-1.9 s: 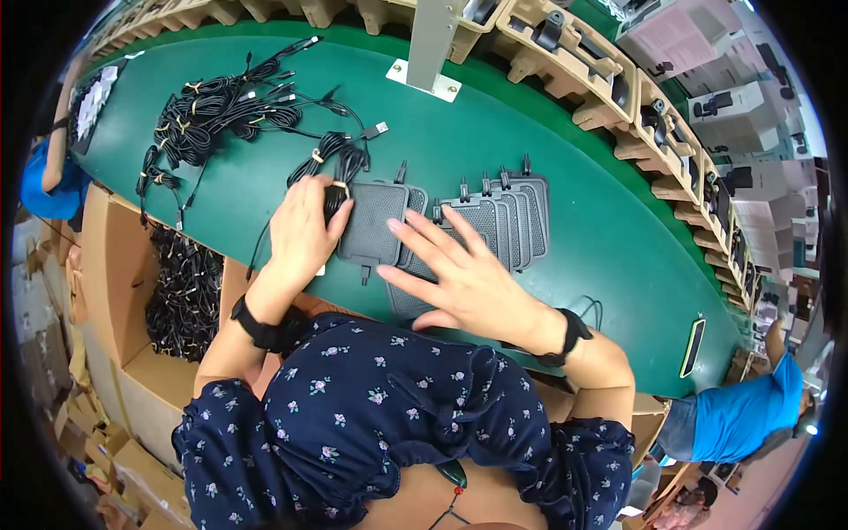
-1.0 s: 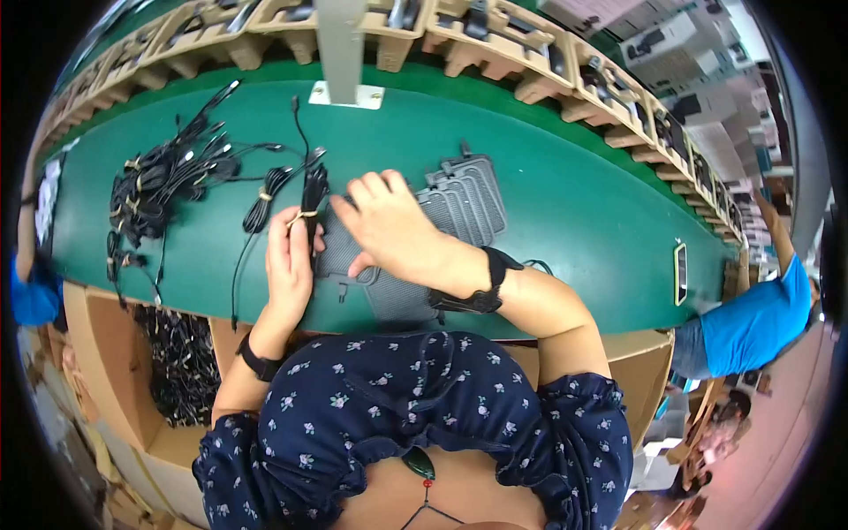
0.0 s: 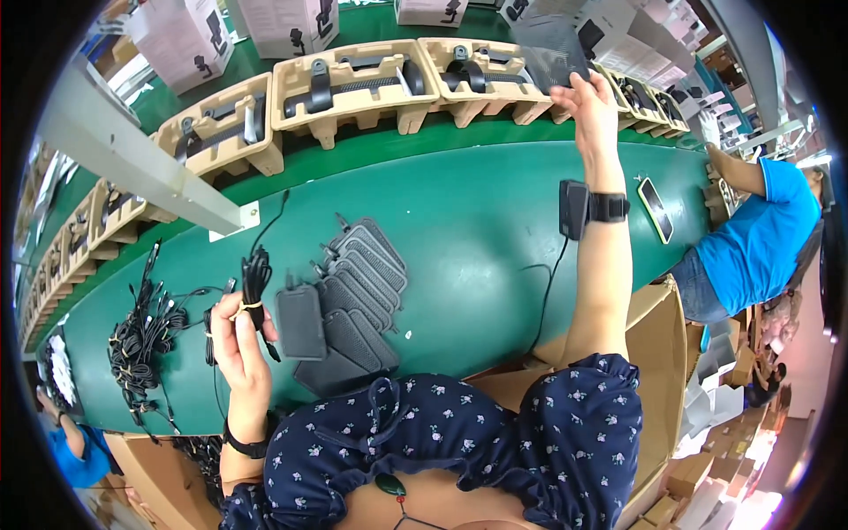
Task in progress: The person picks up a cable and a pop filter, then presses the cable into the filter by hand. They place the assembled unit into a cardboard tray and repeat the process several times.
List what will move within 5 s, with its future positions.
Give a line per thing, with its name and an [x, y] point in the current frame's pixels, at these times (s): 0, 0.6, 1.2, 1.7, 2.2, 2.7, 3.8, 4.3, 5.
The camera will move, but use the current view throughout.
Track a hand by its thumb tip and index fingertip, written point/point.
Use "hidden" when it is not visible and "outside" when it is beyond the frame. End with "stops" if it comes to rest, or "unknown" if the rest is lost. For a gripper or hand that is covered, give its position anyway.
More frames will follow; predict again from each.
bundled black USB cable: [253, 294] [211, 259] [257, 208] [310, 116] outside [402, 167] hidden hidden hidden
bundled black USB cable: [212, 334] [212, 334] [212, 334] [212, 334] [212, 334] [212, 334] [212, 334] [212, 334] [155, 341]
black mesh pop filter: [550, 50] [546, 65] [507, 66] [519, 65] [519, 65] [519, 65] [519, 65] hidden hidden
left hand: [243, 314]/[254, 298] [197, 281]/[207, 264] [235, 231]/[242, 211] [269, 215]/[245, 148] [324, 222]/[343, 251] [376, 181]/[393, 177] [171, 329]/[177, 326] [172, 360]/[165, 354] [165, 348]/[149, 336]
right hand: [574, 73]/[575, 67] [565, 37]/[553, 30] [497, 58]/[485, 48] [310, 157]/[302, 134] [372, 12]/[317, 50] [425, 177]/[422, 139] [585, 67]/[582, 59] unknown

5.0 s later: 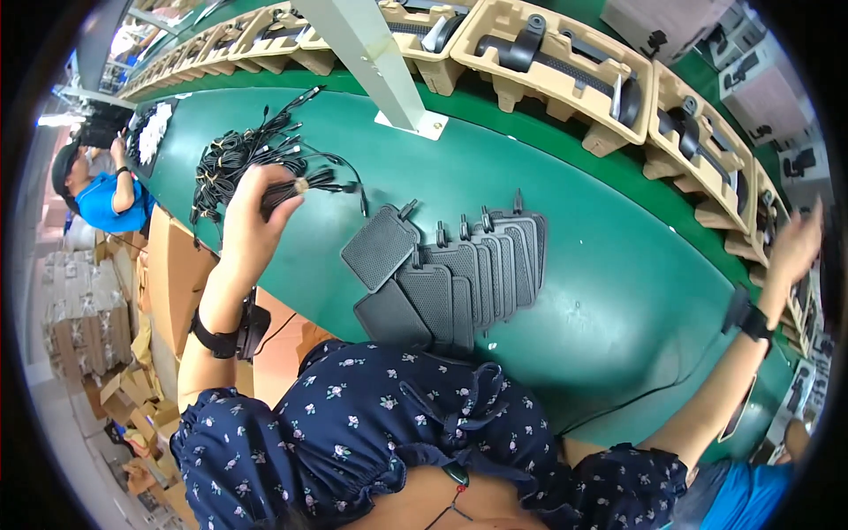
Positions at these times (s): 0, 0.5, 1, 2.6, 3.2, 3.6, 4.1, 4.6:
bundled black USB cable: [294, 188] [533, 160] hidden hidden hidden hidden hidden hidden
black mesh pop filter: [380, 248] [380, 248] [380, 248] [380, 248] [380, 248] [382, 249] [364, 229] [787, 156]
left hand: [297, 199]/[287, 177] [418, 184]/[436, 143] [443, 268]/[451, 294] [271, 160]/[267, 153] [219, 177]/[228, 149] [267, 220]/[265, 188] [267, 218]/[274, 203] [313, 210]/[323, 193]
right hand: [803, 228]/[816, 221] [512, 200]/[539, 171] [422, 305]/[384, 238] [778, 199]/[779, 205] [637, 148]/[644, 115] [409, 274]/[375, 231] [411, 253]/[400, 235] [785, 179]/[790, 178]

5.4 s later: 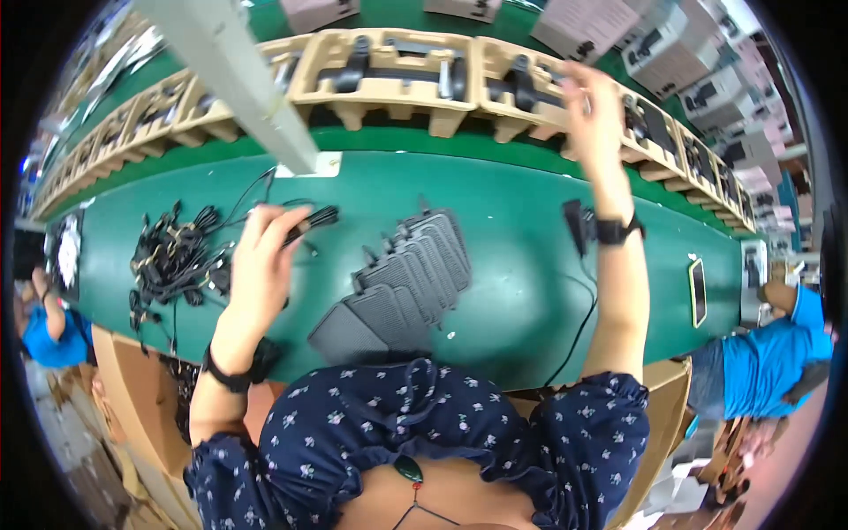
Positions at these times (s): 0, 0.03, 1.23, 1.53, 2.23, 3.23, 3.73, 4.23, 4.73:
bundled black USB cable: [307, 223] [310, 223] [331, 254] [350, 246] [645, 121] hidden hidden hidden hidden
bundled black USB cable: [264, 301] [264, 301] [264, 301] [264, 301] [264, 301] [271, 295] [260, 294] [268, 277] [274, 275]
black mesh pop filter: [347, 335] [347, 335] [347, 335] [347, 335] [347, 335] [347, 335] [347, 335] [315, 306] [313, 315]
left hand: [297, 244]/[306, 212] [301, 242]/[310, 208] [330, 255]/[329, 259] [334, 272]/[333, 244] [277, 294]/[266, 283] [283, 288]/[272, 276] [272, 306]/[242, 269] [271, 288]/[260, 280] [275, 285]/[263, 277]
right hand: [568, 94]/[575, 75] [521, 95]/[521, 72] [326, 271]/[309, 239] [358, 252]/[339, 216] [646, 107]/[651, 103] [550, 133]/[551, 110] [370, 362]/[324, 306] [319, 334]/[292, 263] [327, 322]/[301, 261]

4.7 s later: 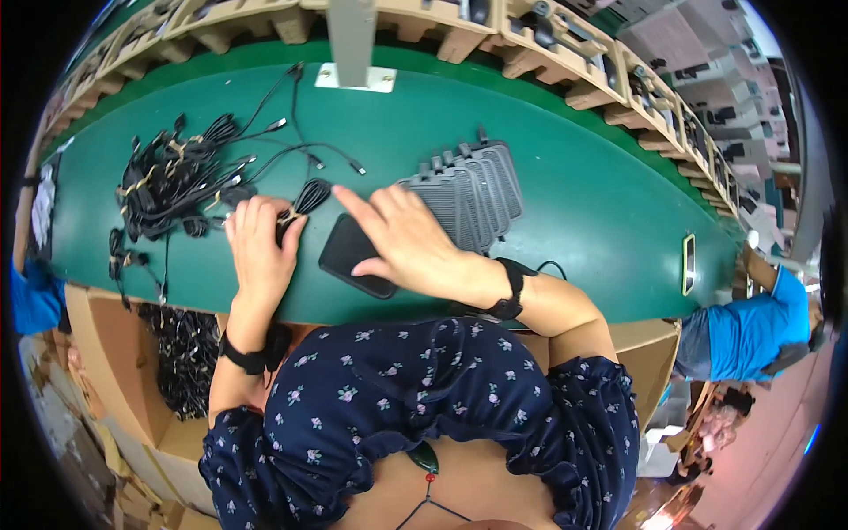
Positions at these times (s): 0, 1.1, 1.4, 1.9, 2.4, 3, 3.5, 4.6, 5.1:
bundled black USB cable: [299, 208] [331, 165] [392, 161] [427, 94] [359, 160] [691, 102] [658, 106] hidden hidden
bundled black USB cable: hidden hidden hidden hidden hidden [194, 164] [281, 168] [279, 156] [287, 155]
black mesh pop filter: [358, 254] [667, 103] [673, 116] hidden hidden hidden hidden hidden hidden
left hand: [300, 220]/[287, 210] [326, 181]/[321, 159] [381, 179]/[380, 151] [348, 150]/[272, 71] [351, 173]/[367, 184] [191, 172]/[186, 150] [287, 174]/[272, 162] [290, 160]/[271, 152] [300, 158]/[280, 148]
right hand: [366, 264]/[348, 189] [679, 103]/[679, 106] [623, 71]/[648, 54] [423, 123]/[408, 112] [355, 181]/[337, 142] [693, 108]/[689, 112] [660, 93]/[665, 91] [662, 100]/[663, 100] [442, 258]/[407, 215]

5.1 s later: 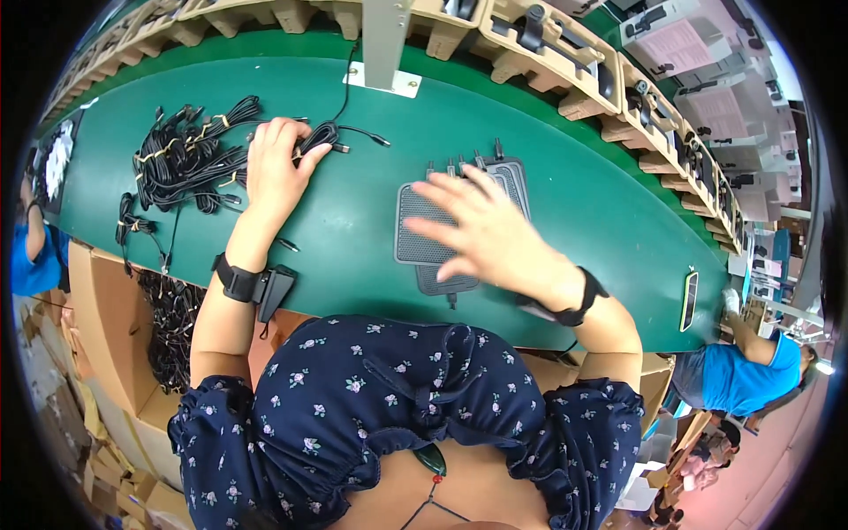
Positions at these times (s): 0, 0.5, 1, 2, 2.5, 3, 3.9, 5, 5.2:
bundled black USB cable: [313, 142] [311, 143] [304, 140] [293, 138] [286, 141] [276, 147] [409, 167] [411, 187] [550, 113]
black mesh pop filter: [428, 225] [487, 166] [701, 139] stops
left hand: [325, 147]/[307, 134] [318, 153]/[303, 137] [312, 150]/[298, 134] [301, 143]/[287, 133] [291, 147]/[280, 138] [283, 151]/[270, 144] [399, 183]/[402, 146] [417, 201]/[423, 185] [304, 121]/[300, 92]
right hand: [452, 269]/[424, 221] [521, 174]/[523, 154] [724, 138]/[724, 132] [692, 169]/[701, 171] [700, 162]/[699, 163] [696, 168]/[700, 173] [498, 149]/[485, 82] [416, 203]/[403, 154] [548, 133]/[560, 95]

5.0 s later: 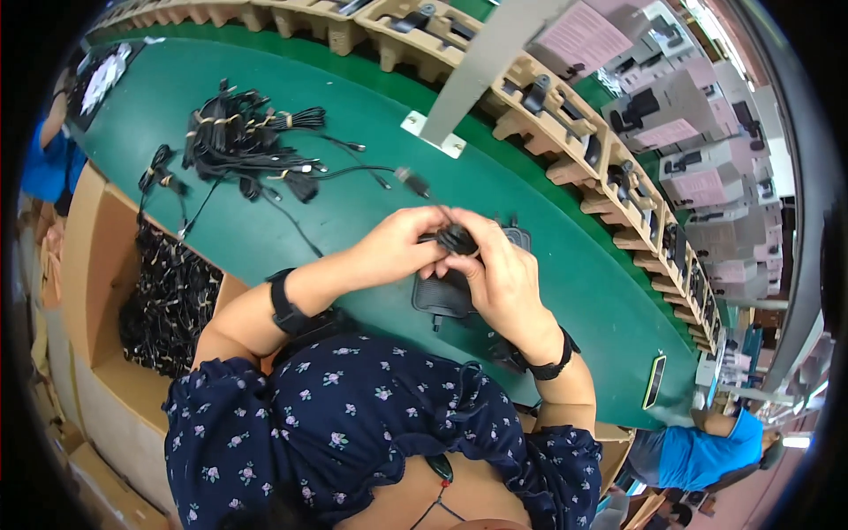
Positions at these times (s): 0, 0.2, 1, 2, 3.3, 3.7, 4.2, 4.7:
bundled black USB cable: [454, 240] [570, 204] [665, 234] [667, 242] hidden hidden hidden hidden
bundled black USB cable: [294, 119] [288, 121] [268, 126] [257, 127] [279, 123] [298, 120] [423, 213] [407, 202]
black mesh pop filter: [444, 285] [444, 285] [444, 285] [444, 285] [444, 285] [435, 268] [452, 302] [683, 244]
black mesh pop filter: [479, 275] [479, 275] [479, 275] [479, 275] [479, 275] [475, 307] [470, 338] [464, 328]
left hand: [453, 252]/[460, 241] [371, 154]/[376, 126] [267, 121]/[269, 113] [256, 121]/[257, 112] [277, 116]/[278, 107] [295, 115]/[296, 109] [418, 206]/[418, 199] [411, 196]/[409, 192]
right hand: [456, 254]/[462, 213] [564, 220]/[582, 192] [670, 212]/[672, 215] [678, 228]/[683, 232] [671, 223]/[678, 222] [432, 302]/[439, 232] [459, 298]/[476, 271] [706, 236]/[706, 229]

